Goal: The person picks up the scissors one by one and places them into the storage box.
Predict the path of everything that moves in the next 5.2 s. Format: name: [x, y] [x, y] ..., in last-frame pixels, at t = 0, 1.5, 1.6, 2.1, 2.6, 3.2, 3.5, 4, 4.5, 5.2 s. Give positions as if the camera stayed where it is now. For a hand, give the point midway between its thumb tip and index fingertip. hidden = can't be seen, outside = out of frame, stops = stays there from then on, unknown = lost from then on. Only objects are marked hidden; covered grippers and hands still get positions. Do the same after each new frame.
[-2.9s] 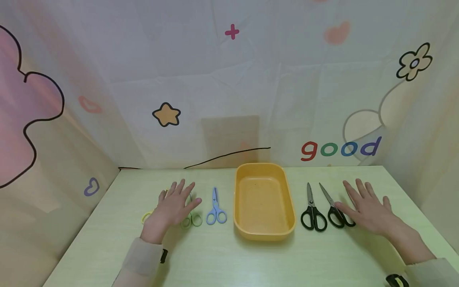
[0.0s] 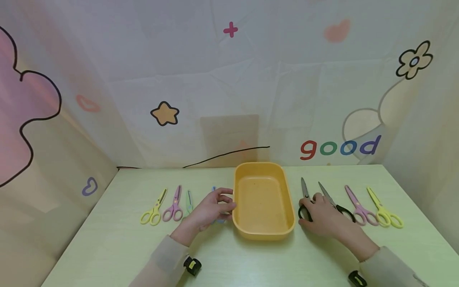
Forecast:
black-handled scissors: [307, 203] [304, 199] [305, 196] [308, 186] [297, 199] [303, 196] [305, 197] [308, 189] [299, 180] [265, 190]
right hand: [296, 208] [296, 207] [297, 205] [300, 195] [291, 197] [295, 201] [297, 203] [300, 196] [289, 191] [261, 204]

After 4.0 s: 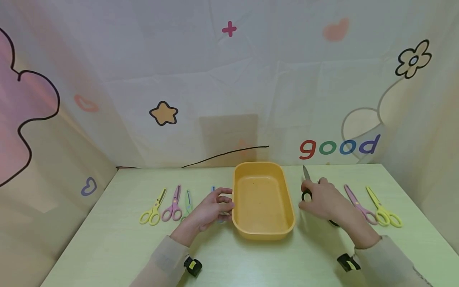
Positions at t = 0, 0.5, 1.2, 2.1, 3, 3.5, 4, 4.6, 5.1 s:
black-handled scissors: [308, 188] [298, 180] [264, 190] [249, 202] [249, 207] stops
right hand: [299, 196] [289, 190] [261, 204] [246, 214] [249, 202] [262, 191] [281, 181] [304, 190] [314, 202]

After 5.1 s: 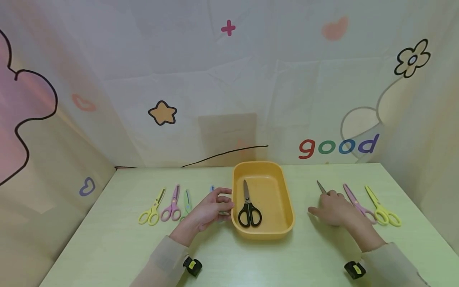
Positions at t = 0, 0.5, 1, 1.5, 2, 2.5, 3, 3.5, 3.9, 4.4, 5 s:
black-handled scissors: [328, 198] [318, 194] [315, 195] [316, 196] [316, 198] [316, 197] [316, 193] [314, 186] [307, 183] [292, 180] [274, 183]
right hand: [313, 201] [304, 203] [303, 197] [305, 202] [307, 205] [305, 205] [304, 201] [302, 194] [296, 191] [283, 190] [267, 195]

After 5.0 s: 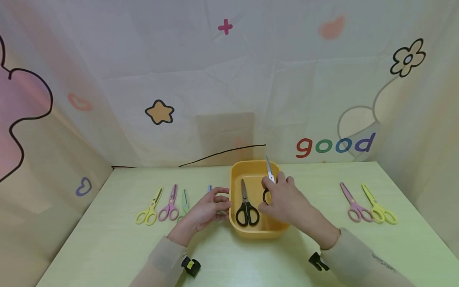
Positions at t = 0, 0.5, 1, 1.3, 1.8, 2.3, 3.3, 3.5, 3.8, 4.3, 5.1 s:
black-handled scissors: [271, 182] [263, 191] [262, 197] [265, 200] [265, 199] [266, 203] stops
pink scissors: [355, 206] [355, 206] [355, 206] [355, 206] [355, 206] [355, 206] [355, 206] [355, 206] [355, 206] [346, 192] [329, 190]
right hand: [264, 194] [257, 203] [258, 210] [261, 212] [261, 210] [260, 204] [300, 191] [305, 195] [314, 199] [323, 198] [312, 198]

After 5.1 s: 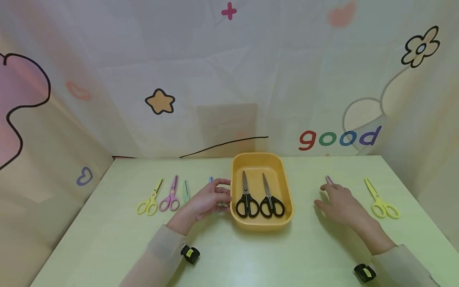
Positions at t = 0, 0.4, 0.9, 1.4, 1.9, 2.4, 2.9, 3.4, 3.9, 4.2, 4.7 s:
pink scissors: [332, 185] [331, 188] [332, 192] [327, 193] [325, 193] [326, 192] [323, 190] [318, 180] [307, 177] [297, 177] [279, 178]
right hand: [314, 192] [322, 194] [322, 199] [317, 199] [314, 196] [315, 198] [314, 200] [309, 195] [299, 193] [289, 192] [276, 195]

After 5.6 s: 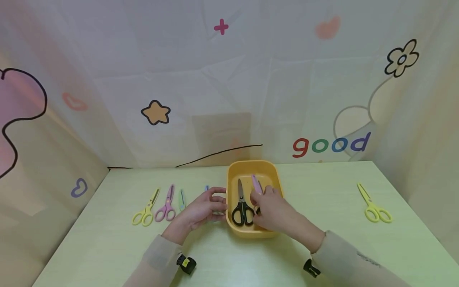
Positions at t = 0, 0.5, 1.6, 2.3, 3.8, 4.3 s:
pink scissors: [259, 192] [259, 196] [261, 201] [264, 204] stops
right hand: [256, 208] [255, 211] [259, 200] [282, 191] [348, 198] unknown

